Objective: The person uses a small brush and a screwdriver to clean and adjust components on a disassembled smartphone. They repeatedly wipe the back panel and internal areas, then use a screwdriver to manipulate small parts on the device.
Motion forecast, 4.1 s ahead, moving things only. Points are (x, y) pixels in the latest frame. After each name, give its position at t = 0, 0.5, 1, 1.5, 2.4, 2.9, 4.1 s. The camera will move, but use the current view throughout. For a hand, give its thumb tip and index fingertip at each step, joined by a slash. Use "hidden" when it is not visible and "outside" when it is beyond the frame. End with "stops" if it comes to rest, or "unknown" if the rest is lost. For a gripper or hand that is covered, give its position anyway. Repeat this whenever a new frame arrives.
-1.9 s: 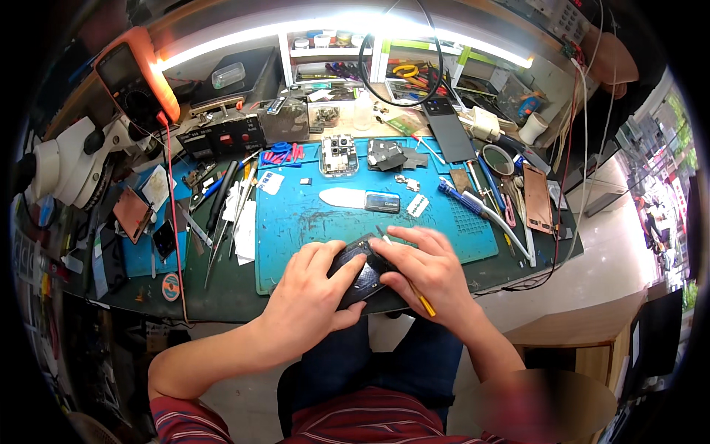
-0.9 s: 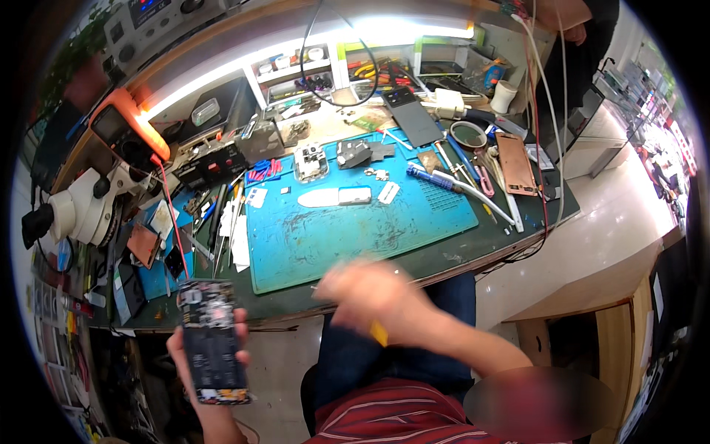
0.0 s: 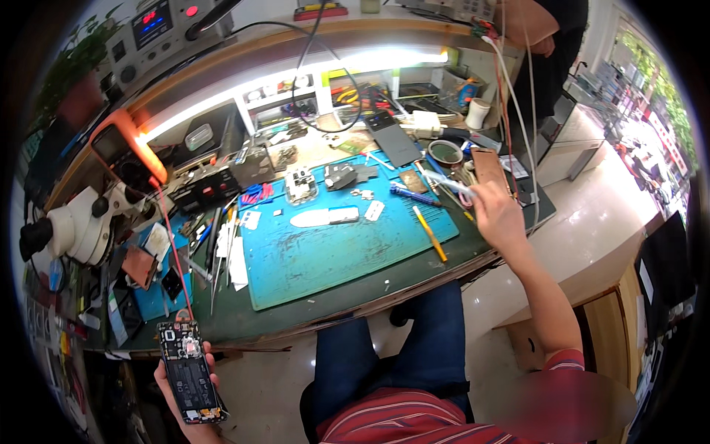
disassembled black smartphone: (190, 372) (182, 389) (185, 392) (183, 397) (177, 406) (178, 405) (330, 276)
small white brush: (461, 189) (363, 258) (325, 303) (290, 244) (333, 252) (318, 346) (453, 174)
left hand: (158, 355)/(186, 334) (150, 375)/(178, 353) (152, 381)/(178, 356) (150, 385)/(175, 361) (144, 397)/(167, 371) (144, 396)/(169, 372) (344, 312)/(353, 266)
right hand: (472, 200)/(469, 189) (387, 266)/(362, 256) (341, 308)/(320, 305) (303, 248)/(289, 249) (352, 257)/(332, 250) (336, 342)/(308, 343) (437, 239)/(422, 226)

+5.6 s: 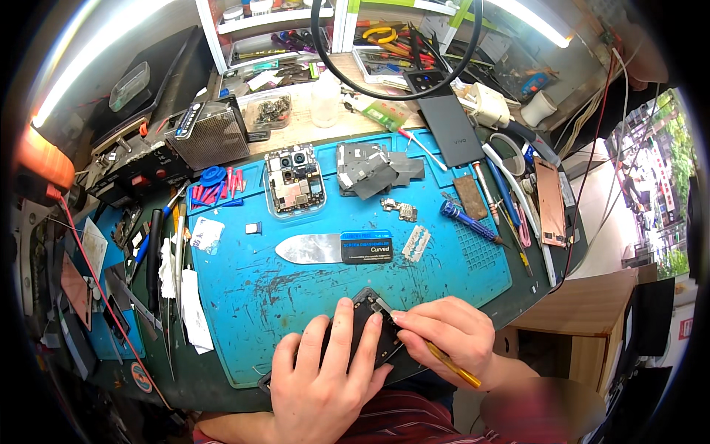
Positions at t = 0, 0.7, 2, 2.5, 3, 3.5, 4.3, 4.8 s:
yellow-handled craft knife: (429, 345) (424, 342) (433, 344) (424, 342) (428, 350) (427, 347) (419, 353) (417, 358)
right hand: (400, 337)/(397, 316) (398, 323)/(394, 308) (405, 321)/(400, 305) (401, 322)/(395, 309) (403, 326)/(401, 314) (405, 324)/(400, 314) (402, 332)/(397, 316) (394, 333)/(395, 313)

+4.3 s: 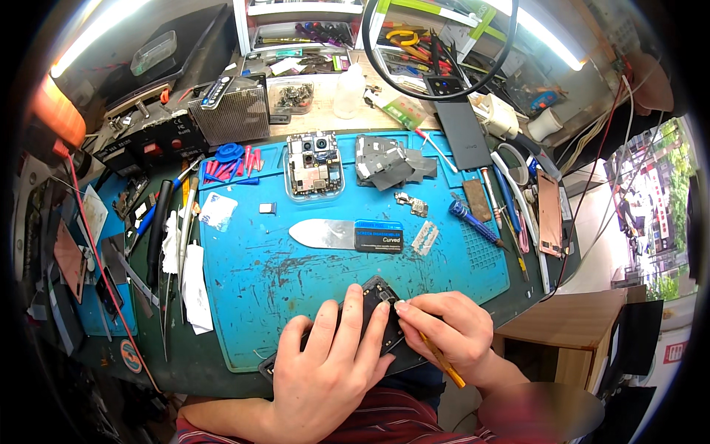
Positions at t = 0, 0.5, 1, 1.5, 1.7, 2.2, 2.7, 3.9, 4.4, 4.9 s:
yellow-handled craft knife: (427, 341) (424, 345) (438, 328) (427, 339) (425, 340) (423, 340) (425, 338) (433, 343) (439, 340) (431, 350)

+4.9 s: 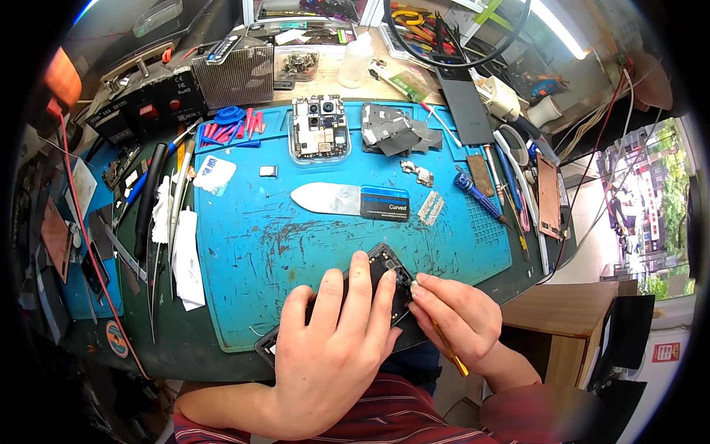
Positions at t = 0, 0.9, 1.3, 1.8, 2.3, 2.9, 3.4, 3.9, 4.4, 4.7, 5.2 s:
yellow-handled craft knife: (437, 326) (447, 325) (447, 304) (458, 323) (444, 323) (445, 308) (459, 291) (435, 309) (430, 306) (434, 310) (429, 305)
left hand: (375, 333)/(385, 281) (378, 333)/(386, 281) (373, 334)/(383, 282) (371, 335)/(382, 281) (370, 334)/(381, 280) (370, 333)/(378, 281) (369, 335)/(368, 276) stops
right hand: (413, 304)/(415, 288) (422, 306)/(423, 290) (420, 298)/(421, 281) (426, 312)/(432, 297) (418, 310)/(422, 293) (417, 298)/(420, 282) (415, 295)/(422, 272) (402, 300)/(407, 282) (400, 297)/(406, 282) (402, 296)/(407, 282) (399, 290)/(403, 277)

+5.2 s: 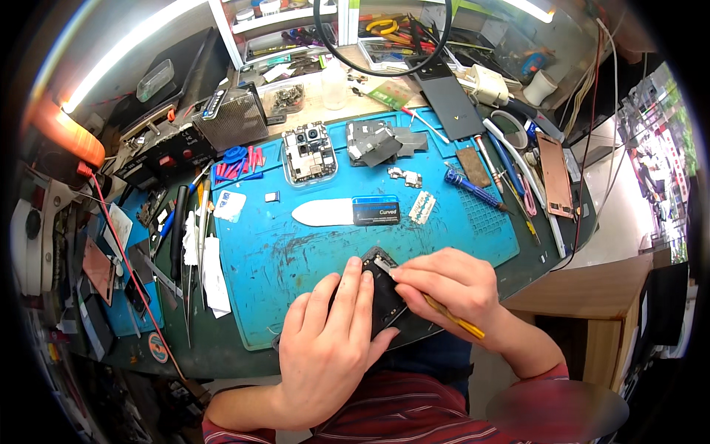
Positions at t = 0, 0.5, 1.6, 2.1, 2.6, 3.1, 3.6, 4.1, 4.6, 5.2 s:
yellow-handled craft knife: (430, 301) (433, 304) (462, 242) stops
green electric screwdriver tool: hidden hidden hidden hidden (298, 419) (505, 288) (473, 285) (470, 291) (470, 290) (492, 282)
left hand: (376, 332)/(365, 277) (374, 332)/(365, 277) (117, 312)/(97, 286) (84, 335)/(74, 325) (339, 415)/(305, 398) (365, 337)/(358, 283) unknown
right hand: (400, 288)/(399, 276) (399, 290)/(400, 277) (522, 225)/(521, 203) (530, 267)/(532, 252) (341, 433)/(324, 381) (503, 318)/(511, 275) (501, 303)/(482, 272) (503, 305)/(481, 278) (503, 305)/(483, 278) (509, 303)/(503, 268)

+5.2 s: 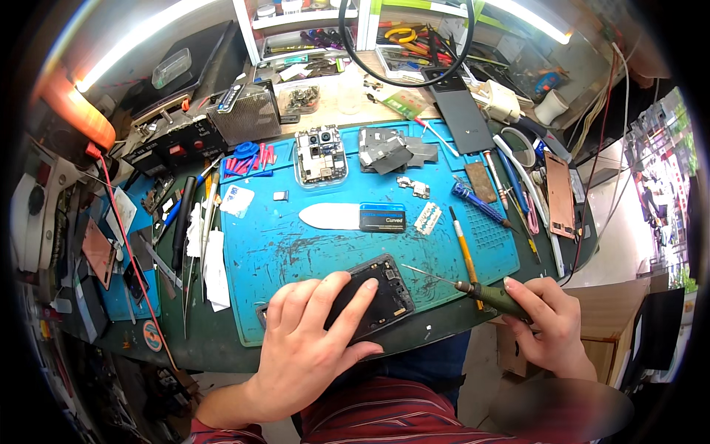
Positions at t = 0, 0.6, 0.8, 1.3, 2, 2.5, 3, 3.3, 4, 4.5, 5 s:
green electric screwdriver tool: (491, 296) (476, 363) (489, 302) (471, 294) (473, 292) (485, 293) (464, 362) (486, 308) (473, 299) stops
left hand: (368, 347)/(368, 289) (374, 385)/(354, 378) (383, 436)/(343, 424) (358, 346)/(360, 310) (361, 348)/(362, 304) (384, 331)/(375, 265) (364, 372)/(367, 372) (378, 398)/(358, 397) (388, 379)/(359, 339) (386, 374)/(362, 337) (390, 351)/(377, 296)
right hand: (507, 318)/(504, 283) (512, 357)/(487, 346) (511, 320)/(504, 291) (506, 312)/(487, 286) (500, 309)/(486, 282) (505, 313)/(497, 283) (498, 359)/(475, 352) (513, 322)/(501, 301) (505, 312)/(487, 292) stops

